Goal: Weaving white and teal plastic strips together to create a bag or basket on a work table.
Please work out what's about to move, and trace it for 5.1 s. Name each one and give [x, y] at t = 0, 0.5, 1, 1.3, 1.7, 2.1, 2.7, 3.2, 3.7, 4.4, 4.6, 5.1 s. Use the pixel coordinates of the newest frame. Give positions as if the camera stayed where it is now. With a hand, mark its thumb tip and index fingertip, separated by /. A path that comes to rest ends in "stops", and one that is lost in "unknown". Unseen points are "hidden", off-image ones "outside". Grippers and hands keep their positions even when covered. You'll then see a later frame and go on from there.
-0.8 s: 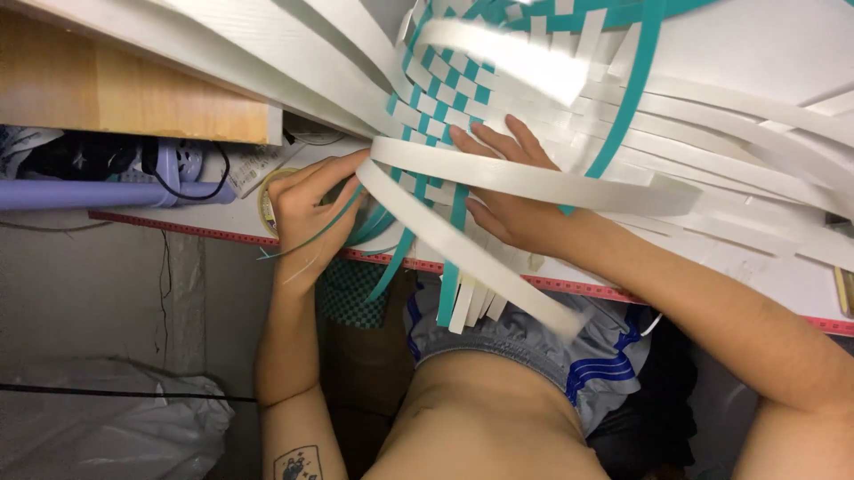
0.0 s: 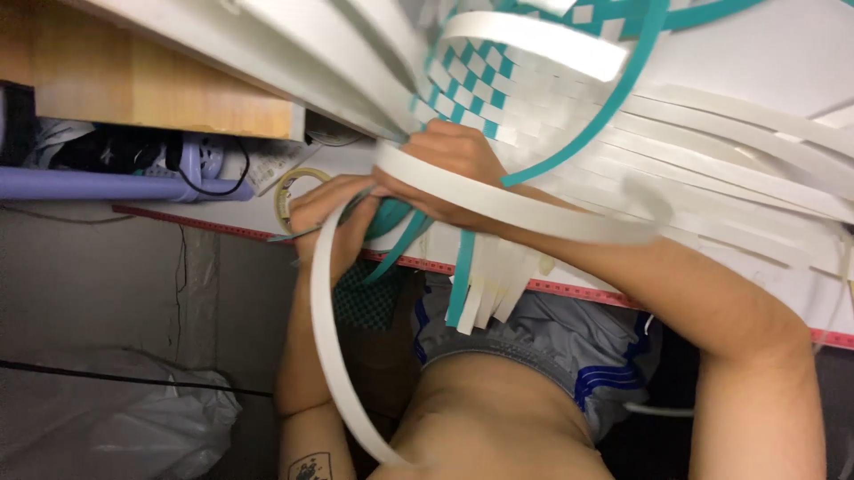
white and teal woven panel: [507, 107] [497, 90] [503, 101] [513, 83] [516, 100] [508, 111] stops
long white plastic strip: [323, 293] [227, 247] [445, 235] [441, 255] [484, 204] [421, 209] [314, 219] [352, 251] [327, 269] [343, 259] [344, 253] [375, 238]
left hand: [379, 182]/[387, 184] [379, 194]/[388, 194] [370, 175]/[368, 163] [371, 159]/[383, 152] [401, 140]/[402, 135] [414, 152]/[392, 163] [550, 214]/[580, 171] [553, 215]/[576, 170] [548, 214]/[568, 167] [544, 210]/[557, 161] stops
right hand: [375, 184]/[388, 181] [414, 152]/[406, 155] [392, 149]/[360, 125] [477, 160]/[448, 140] [533, 185]/[524, 148] [674, 243]/[652, 255] [578, 246]/[614, 238] [577, 252]/[592, 252] [572, 245]/[581, 214] [587, 237]/[603, 218] [595, 231]/[627, 229] [644, 237]/[641, 240]

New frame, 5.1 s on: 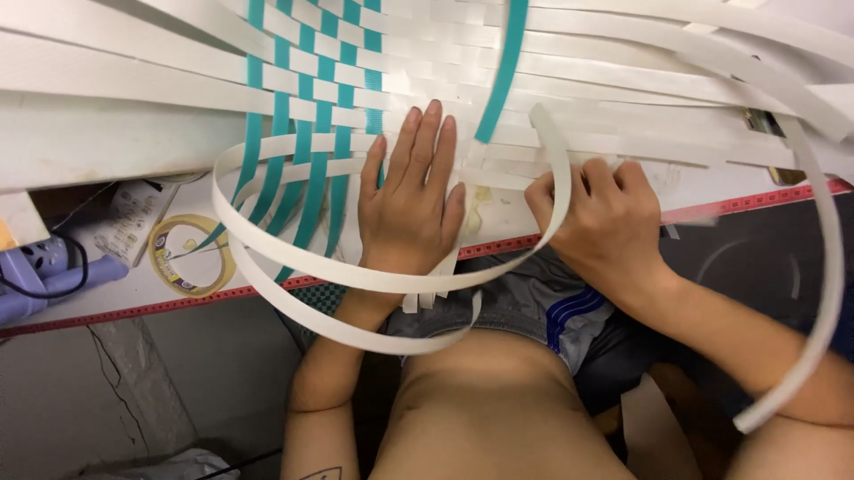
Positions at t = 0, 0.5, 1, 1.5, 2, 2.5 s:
long white plastic strip: [274, 293] [301, 319] [216, 352] [209, 326] stops
left hand: [464, 185]/[457, 121] [453, 179]/[446, 118] [448, 177]/[436, 117] [410, 192]/[425, 159] [435, 246]/[438, 217] [428, 246]/[432, 225]
right hand: [568, 183]/[566, 184] [667, 177]/[650, 197] [627, 191]/[675, 187] [446, 187]/[434, 153] [407, 173]/[409, 118] [399, 156]/[396, 103]

